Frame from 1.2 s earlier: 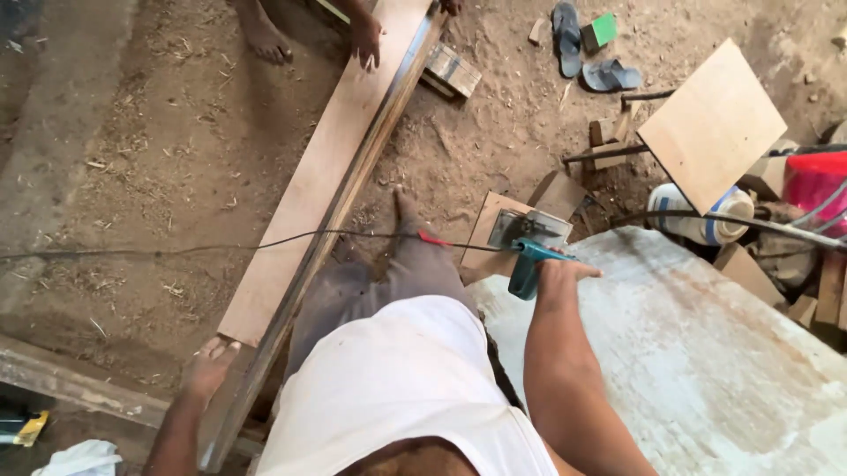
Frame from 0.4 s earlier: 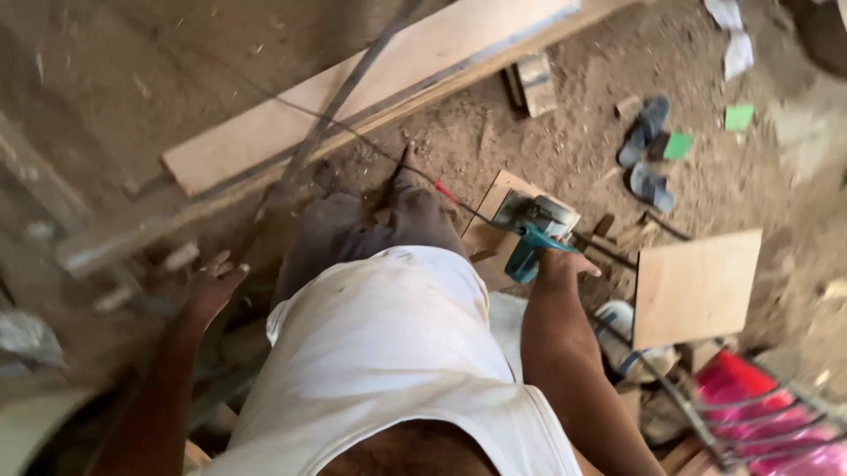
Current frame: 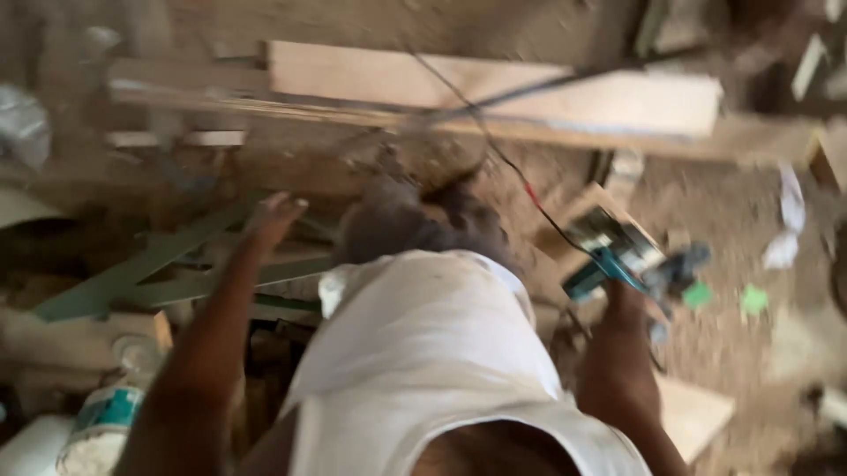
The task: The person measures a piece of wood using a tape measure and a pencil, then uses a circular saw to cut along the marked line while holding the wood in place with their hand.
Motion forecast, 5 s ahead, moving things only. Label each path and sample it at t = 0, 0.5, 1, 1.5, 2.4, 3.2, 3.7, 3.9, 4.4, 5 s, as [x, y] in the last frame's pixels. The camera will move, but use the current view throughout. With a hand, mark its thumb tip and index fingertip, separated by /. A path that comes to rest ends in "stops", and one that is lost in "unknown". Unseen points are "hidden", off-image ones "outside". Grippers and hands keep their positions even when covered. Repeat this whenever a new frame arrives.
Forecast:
teal circular saw: [606, 251] [571, 232] [555, 249] [563, 280] [558, 315] [531, 293] [524, 288] [509, 270] [470, 186] [426, 79]
left hand: [304, 199]/[285, 192] [181, 172]/[213, 179] [176, 152]/[207, 156] [279, 133]/[279, 129] [377, 113]/[368, 77] [486, 30]/outside [607, 14]/outside outside outside outside
right hand: [672, 299]/[632, 259] [659, 279]/[615, 246] [622, 272]/[583, 243] [619, 342]/[594, 303] [565, 396]/[564, 363] [531, 375]/[533, 336] [512, 361]/[522, 317] [498, 345]/[504, 303] [440, 248]/[443, 222] [366, 141]/[404, 103]

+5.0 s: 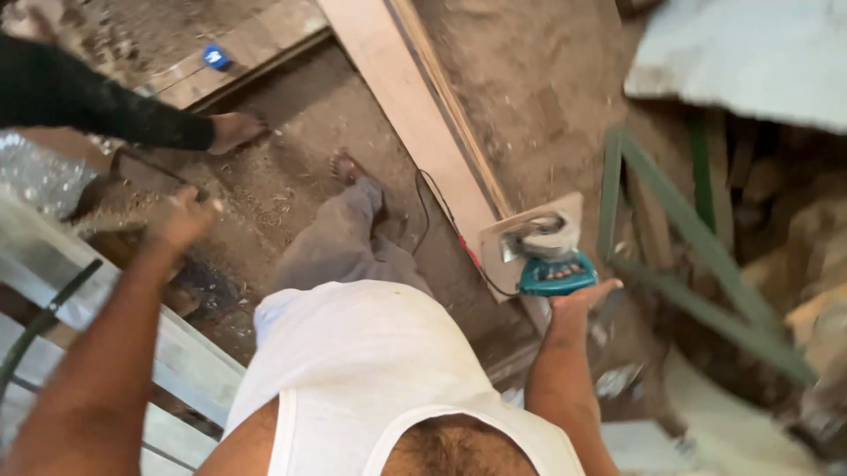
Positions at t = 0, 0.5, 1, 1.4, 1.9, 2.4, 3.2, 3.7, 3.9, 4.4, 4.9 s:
teal circular saw: [543, 254] [464, 325] [420, 250] [416, 246] [423, 230] [417, 240] [419, 237] [415, 243] [416, 242] [418, 247] [422, 274]
long pale plywood plank: [404, 112] [404, 112] [385, 95] [361, 110] [358, 124] [356, 127] [360, 128] [355, 144] stops
left hand: [223, 203]/[195, 182] [314, 115]/[308, 114] [372, 86]/[372, 91] [350, 104]/[352, 107] [346, 100]/[348, 108] [357, 94]/[355, 98] [424, 82]/[417, 57] [359, 83]/[357, 66] [323, 190]/[324, 171] [316, 227]/[318, 209] [327, 221]/[331, 217]
right hand: [626, 279]/[577, 265] [460, 312]/[463, 328] [425, 234]/[420, 251] [420, 223]/[423, 238] [436, 218]/[429, 227] [442, 234]/[430, 243] [441, 229]/[430, 236] [439, 235]/[427, 245] [439, 234]/[426, 244] [433, 241]/[427, 245] [430, 257]/[427, 269]

